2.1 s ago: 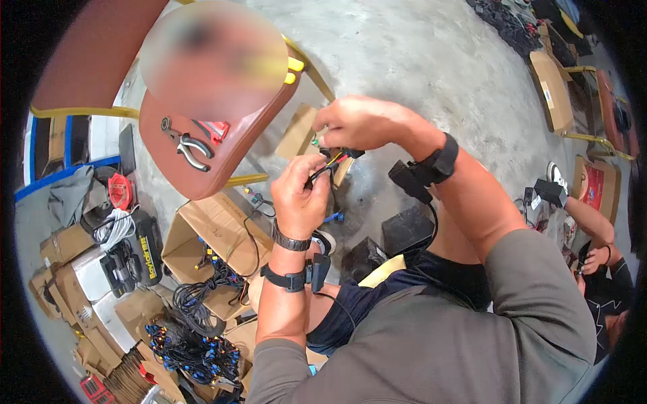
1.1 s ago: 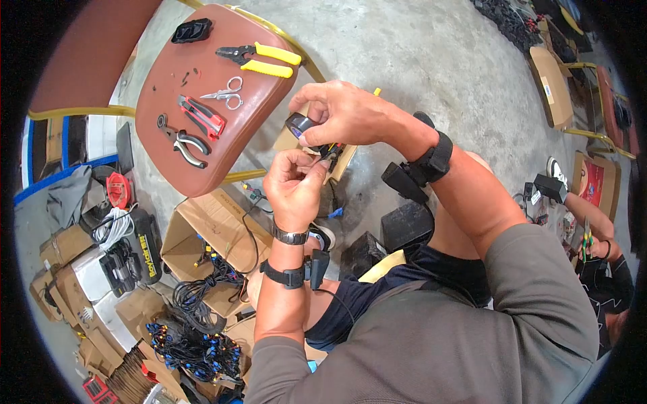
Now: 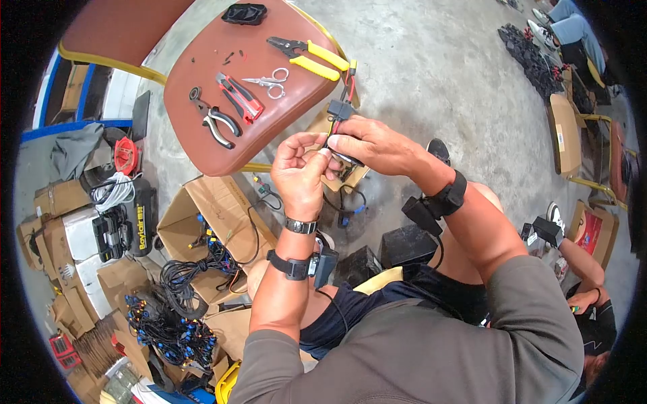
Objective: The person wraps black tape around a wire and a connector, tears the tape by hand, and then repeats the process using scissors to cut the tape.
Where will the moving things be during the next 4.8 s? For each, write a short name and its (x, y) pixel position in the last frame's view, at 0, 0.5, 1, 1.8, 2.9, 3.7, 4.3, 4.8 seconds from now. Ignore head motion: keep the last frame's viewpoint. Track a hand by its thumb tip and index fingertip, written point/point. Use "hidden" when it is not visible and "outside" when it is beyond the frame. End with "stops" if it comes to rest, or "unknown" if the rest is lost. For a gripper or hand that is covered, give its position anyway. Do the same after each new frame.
black electrical tape roll: (347, 158) hidden hidden hidden (344, 129) (339, 150) hidden hidden
black cable with fuse holder and yellow connector: (336, 121) (335, 126) (332, 124) (381, 167) (363, 159) (329, 120) (326, 127) (331, 134)
left hand: (325, 151)/(316, 136) (318, 154)/(310, 137) (317, 152)/(311, 137) (363, 175)/(369, 170) (352, 166)/(340, 163) (315, 149)/(308, 140) (319, 154)/(309, 140) (313, 153)/(305, 141)
right hand: (335, 142)/(334, 146) (335, 149)/(326, 147) (329, 149)/(326, 141) (354, 152)/(354, 147) (349, 142)/(339, 119) (354, 167)/(334, 131) (331, 150)/(324, 148) (334, 155)/(328, 155)

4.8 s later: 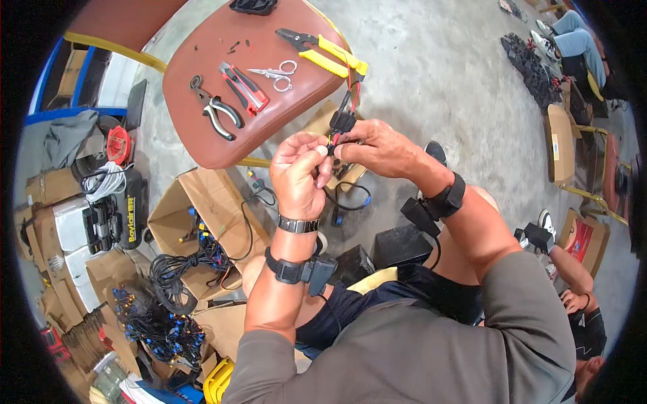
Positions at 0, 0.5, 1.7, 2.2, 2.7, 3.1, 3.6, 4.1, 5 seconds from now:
black electrical tape roll: hidden (334, 142) hidden (348, 128) (345, 129) (345, 130) (342, 138) (344, 140) (364, 108)
black cable with fuse holder and yellow connector: (339, 130) (327, 126) (376, 164) (368, 155) (367, 156) (363, 134) (325, 114) (321, 116) (347, 95)
left hand: (320, 149)/(312, 136) (323, 149)/(310, 134) (368, 168)/(370, 163) (359, 164)/(352, 161) (359, 163)/(348, 164) (334, 150)/(326, 145) (317, 145)/(307, 123) (318, 146)/(307, 120) (337, 120)/(329, 101)
right hand: (340, 152)/(334, 152) (346, 145)/(340, 132) (354, 149)/(349, 141) (355, 131)/(348, 117) (360, 140)/(344, 116) (363, 147)/(340, 102) (366, 156)/(341, 110) (358, 148)/(347, 134) (352, 114)/(349, 112)

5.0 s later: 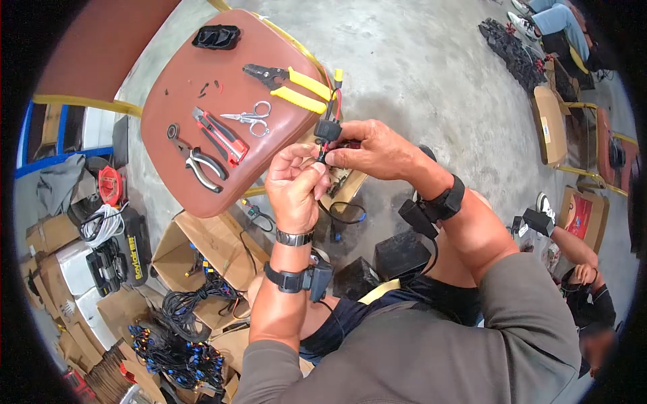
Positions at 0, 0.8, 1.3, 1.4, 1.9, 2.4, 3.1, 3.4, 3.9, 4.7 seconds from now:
black electrical tape roll: (346, 146) (348, 143) (344, 155) (332, 171) hidden hidden (337, 185) (335, 182) (337, 196) (352, 209)
black cable with fuse holder and yellow connector: (327, 136) (327, 134) (326, 142) (330, 147) (343, 213) (368, 214) (364, 206) (360, 207) (337, 205) (323, 178)
left hand: (319, 166)/(308, 147) (323, 165)/(311, 144) (318, 169)/(306, 149) (320, 174)/(310, 154) (329, 214)/(333, 205) (352, 231)/(361, 224) (351, 219)/(346, 214) (350, 217)/(343, 215) (322, 204)/(314, 197) (320, 208)/(304, 183)
right hand: (334, 156)/(331, 152) (332, 155)/(322, 138) (336, 171)/(328, 153) (345, 174)/(337, 156) (358, 149)/(350, 142) (340, 207)/(352, 201) (341, 192)/(333, 165) (343, 194)/(329, 163) (349, 206)/(324, 169) (331, 200)/(323, 198)

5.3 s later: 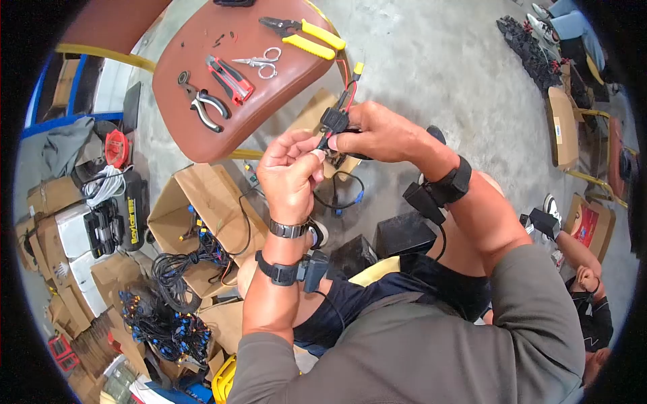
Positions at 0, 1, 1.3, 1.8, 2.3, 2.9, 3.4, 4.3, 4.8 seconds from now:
black electrical tape roll: (356, 149) hidden hidden (340, 133) (337, 128) (341, 143) (346, 148) hidden hidden
black cable with fuse holder and yellow connector: (332, 125) (374, 162) (373, 161) (364, 153) (358, 153) (351, 99) (324, 120) (331, 123) (335, 128)
left hand: (318, 152)/(305, 129) (359, 173)/(361, 167) (360, 171)/(360, 165) (354, 167)/(347, 166) (352, 164)/(340, 164) (324, 145)/(314, 140) (317, 142)/(305, 134) (314, 141)/(304, 135) (332, 147)/(315, 128)
right hand: (335, 143)/(340, 141) (354, 150)/(365, 147) (346, 152)/(344, 145) (350, 140)/(340, 119) (355, 140)/(333, 112) (368, 159)/(332, 119) (362, 162)/(337, 125) (332, 143)/(330, 144) (337, 146)/(332, 134)

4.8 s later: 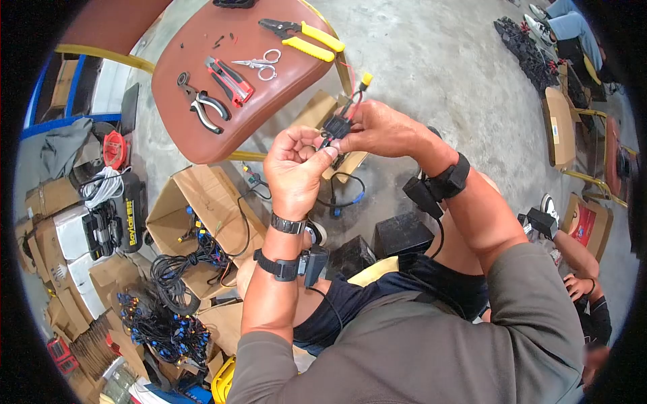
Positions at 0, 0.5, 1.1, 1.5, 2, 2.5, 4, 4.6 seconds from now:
black electrical tape roll: hidden hidden (335, 156) (335, 148) (337, 136) (339, 126) (346, 110) (347, 104)
black cable with fuse holder and yellow connector: (335, 129) (338, 140) (342, 139) (343, 132) (340, 126) (360, 144) (366, 142) (354, 144)
left hand: (332, 149)/(315, 130) (331, 154)/(316, 129) (328, 148)/(325, 121) (327, 142)/(325, 118) (324, 132)/(323, 118) (340, 149)/(338, 141) (353, 152)/(347, 153) (346, 145)/(338, 145)
right hand: (336, 148)/(332, 136) (352, 137)/(329, 127) (356, 145)/(339, 129) (355, 143)/(341, 120) (353, 137)/(341, 117) (347, 117)/(351, 113) (351, 124)/(342, 94) (355, 120)/(345, 91)

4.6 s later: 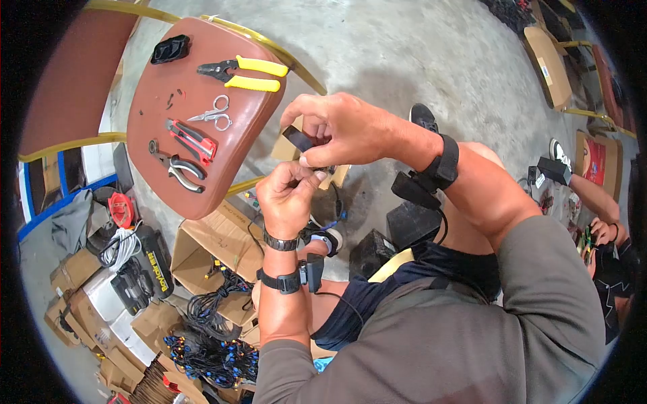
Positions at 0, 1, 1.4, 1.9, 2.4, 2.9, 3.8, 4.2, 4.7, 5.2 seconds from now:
black electrical tape roll: (300, 140) (296, 170) (302, 178) (318, 182) (324, 171) hidden hidden hidden hidden hidden
black cable with fuse holder and yellow connector: (326, 170) (279, 138) (276, 145) (293, 148) (290, 147) (286, 147) (346, 175) (352, 177) stops
left hand: (319, 173)/(309, 177) (276, 168)/(268, 163) (273, 175)/(263, 171) (284, 176)/(272, 168) (286, 177)/(267, 160) (283, 181)/(271, 164) (332, 187)/(321, 190) (340, 191)/(330, 194) (344, 191)/(334, 195) (344, 192)/(335, 195)
right hand: (313, 155)/(294, 126) (326, 182)/(284, 149) (295, 157)/(294, 156) (299, 167)/(292, 170) (301, 165)/(293, 162) (297, 164)/(287, 158) (327, 147)/(328, 140) (317, 171)/(325, 165) (326, 174)/(322, 160) (327, 181)/(314, 163)

